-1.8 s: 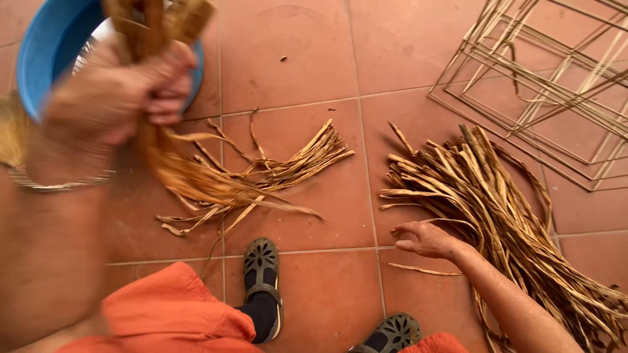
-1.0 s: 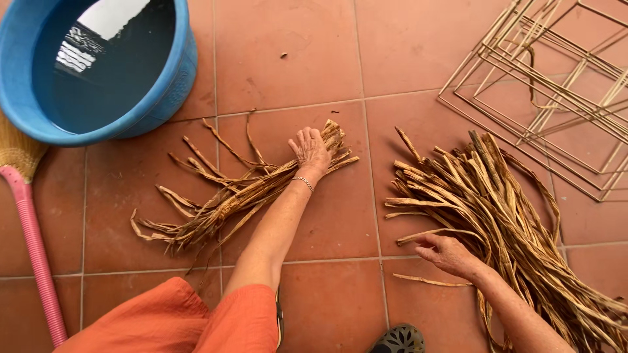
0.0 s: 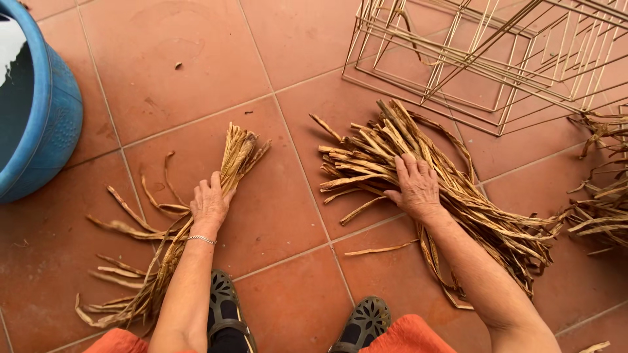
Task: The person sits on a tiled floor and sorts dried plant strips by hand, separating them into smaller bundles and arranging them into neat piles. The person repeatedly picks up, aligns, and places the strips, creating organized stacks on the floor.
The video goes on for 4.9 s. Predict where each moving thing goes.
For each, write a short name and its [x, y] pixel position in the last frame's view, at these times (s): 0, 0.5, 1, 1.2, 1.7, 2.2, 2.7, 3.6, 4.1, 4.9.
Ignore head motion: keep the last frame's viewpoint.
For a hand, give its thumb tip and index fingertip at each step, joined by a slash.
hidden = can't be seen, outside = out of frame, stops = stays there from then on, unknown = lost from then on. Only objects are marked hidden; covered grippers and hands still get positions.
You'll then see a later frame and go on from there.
bundle of dried plant strips: hidden [411, 188] [367, 217] [361, 235] [369, 249] [367, 241] [369, 233] [359, 249] [354, 244] [345, 245]
left hand: [235, 193]/[217, 173] [335, 224]/[335, 216] [329, 185]/[334, 182] [345, 190]/[351, 187] [378, 216]/[381, 222] [348, 195]/[354, 185] [338, 201]/[334, 203] [324, 211]/[336, 215] [311, 195]/[299, 195] [315, 190]/[309, 193]
right hand: [389, 193]/[399, 156] [394, 181]/[400, 173] [356, 228]/[359, 203] [369, 200]/[365, 208] [351, 194]/[343, 195] [355, 217]/[347, 223] [353, 212]/[346, 214] [337, 233]/[334, 240] [363, 200]/[364, 200] [355, 177]/[362, 176]

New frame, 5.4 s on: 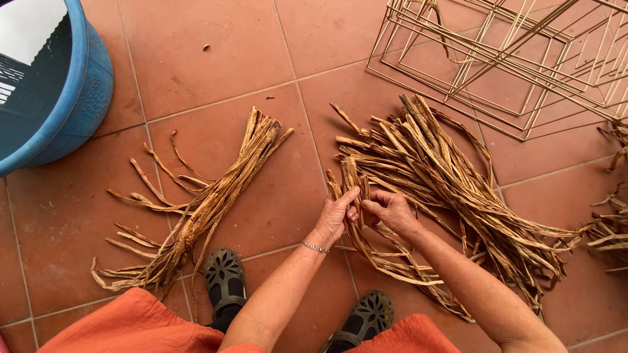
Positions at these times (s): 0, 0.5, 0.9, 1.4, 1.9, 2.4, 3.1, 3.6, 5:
bundle of dried plant strips: [363, 245] [364, 250] [368, 256] [372, 261] [370, 257] [374, 252] [374, 246] [373, 246] [355, 266]
left hand: [355, 189]/[352, 193] [368, 204]/[367, 208] [384, 215]/[388, 220] [377, 212]/[380, 217] [360, 202]/[361, 200] [345, 193]/[361, 196] [341, 187]/[350, 176] [345, 188]/[350, 195] [327, 198]/[325, 201]
right hand: [364, 204]/[362, 205] [372, 198]/[373, 198] [378, 177]/[369, 161] [368, 185]/[357, 184] [429, 175]/[435, 173] [370, 220]/[367, 217] [380, 208]/[369, 216] [381, 209]/[377, 206] [391, 200]/[396, 188]

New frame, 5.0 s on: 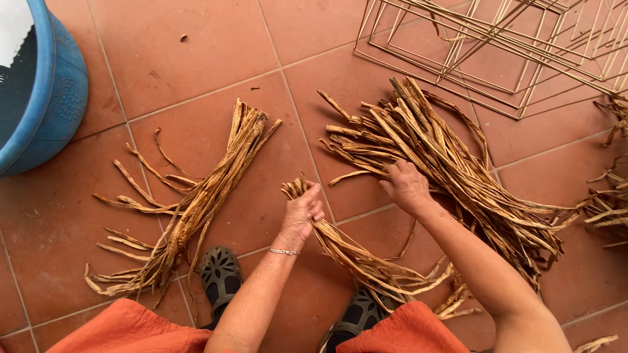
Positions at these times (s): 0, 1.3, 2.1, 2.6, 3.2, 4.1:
bundle of dried plant strips: [348, 253] [365, 248] [357, 244] [320, 290] [323, 266] [330, 246]
left hand: [317, 186]/[315, 190] [333, 189]/[339, 184] [308, 175]/[322, 180] [301, 239]/[319, 255] [319, 207]/[323, 212] [332, 185]/[333, 185]
right hand: [383, 184]/[388, 172] [375, 214]/[381, 212] [387, 213]/[383, 227] [398, 231]/[407, 224] [378, 242]/[382, 236] [352, 229]/[356, 230]

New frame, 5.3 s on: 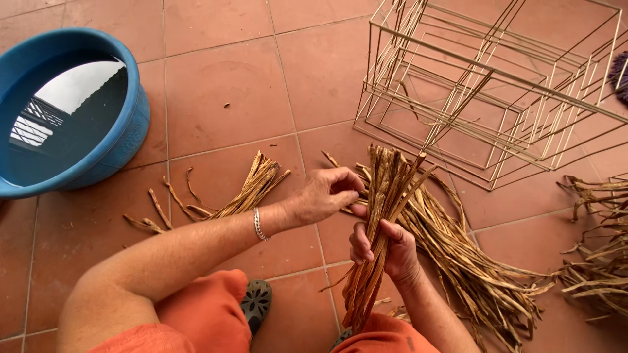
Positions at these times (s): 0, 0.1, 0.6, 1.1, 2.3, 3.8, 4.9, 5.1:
bundle of dried plant strips: [374, 240] [375, 235] [332, 191] [292, 171] [195, 148] [226, 200] [241, 180] [241, 180]
left hand: [357, 194]/[358, 189] [362, 196]/[363, 189] [367, 213]/[371, 196] [342, 208]/[348, 184] [286, 149]/[283, 144] [246, 272]/[239, 250] [265, 223]/[261, 193] [265, 222]/[257, 189]
right hand: [387, 220]/[356, 207] [386, 221]/[353, 210] [383, 211]/[353, 213] [357, 188]/[347, 193] [304, 191]/[303, 190] [287, 208]/[294, 214] [399, 211]/[403, 203] [409, 228]/[439, 203]

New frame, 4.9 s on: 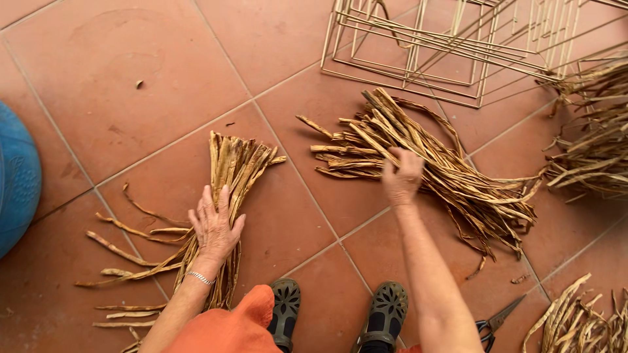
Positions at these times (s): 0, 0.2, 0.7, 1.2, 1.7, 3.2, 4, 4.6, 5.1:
bundle of dried plant strips: hidden hidden [424, 167] [430, 188] [418, 193] [414, 199] [384, 205] [397, 205] [398, 217]
left hand: [241, 219]/[223, 187] [242, 220]/[217, 188] [255, 210]/[247, 177] [354, 221]/[349, 217] [351, 161]/[355, 148] [317, 155]/[333, 152] [335, 164]/[352, 161] [343, 169]/[351, 173] [325, 163]/[337, 168]
right hand: [390, 160]/[393, 151] [402, 174]/[432, 141] [411, 167]/[418, 157] [422, 186]/[421, 195] [406, 206]/[407, 195] [410, 194]/[397, 195] [382, 203]/[374, 198] [398, 203]/[390, 198] [403, 197]/[388, 194]

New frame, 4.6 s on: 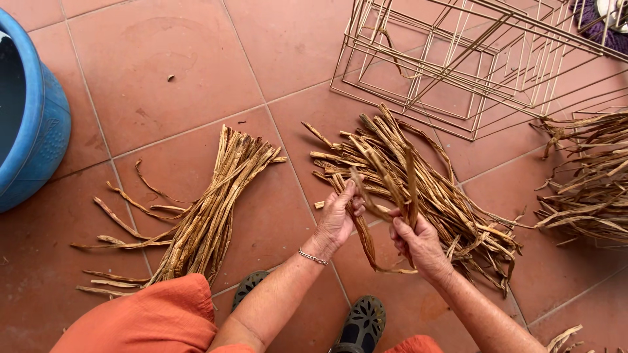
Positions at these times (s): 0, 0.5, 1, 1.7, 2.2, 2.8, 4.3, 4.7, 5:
bundle of dried plant strips: [397, 221] [397, 231] [380, 232] [370, 221] [368, 226] [369, 232] [354, 255] [358, 250] [361, 239]
left hand: [351, 182]/[358, 187] [335, 173]/[346, 179] [357, 183]/[356, 175] [353, 181]/[363, 189] [371, 199]/[379, 206] [348, 191]/[356, 197] [323, 196]/[331, 194] [327, 195]/[330, 198] [327, 186]/[335, 183]
right hand: [398, 219]/[392, 215] [403, 214]/[390, 213] [385, 231]/[370, 228] [386, 228]/[388, 210] [395, 207]/[389, 195] [358, 248]/[366, 203] [342, 219]/[346, 220] [365, 159]/[371, 152] [363, 170]/[364, 169]

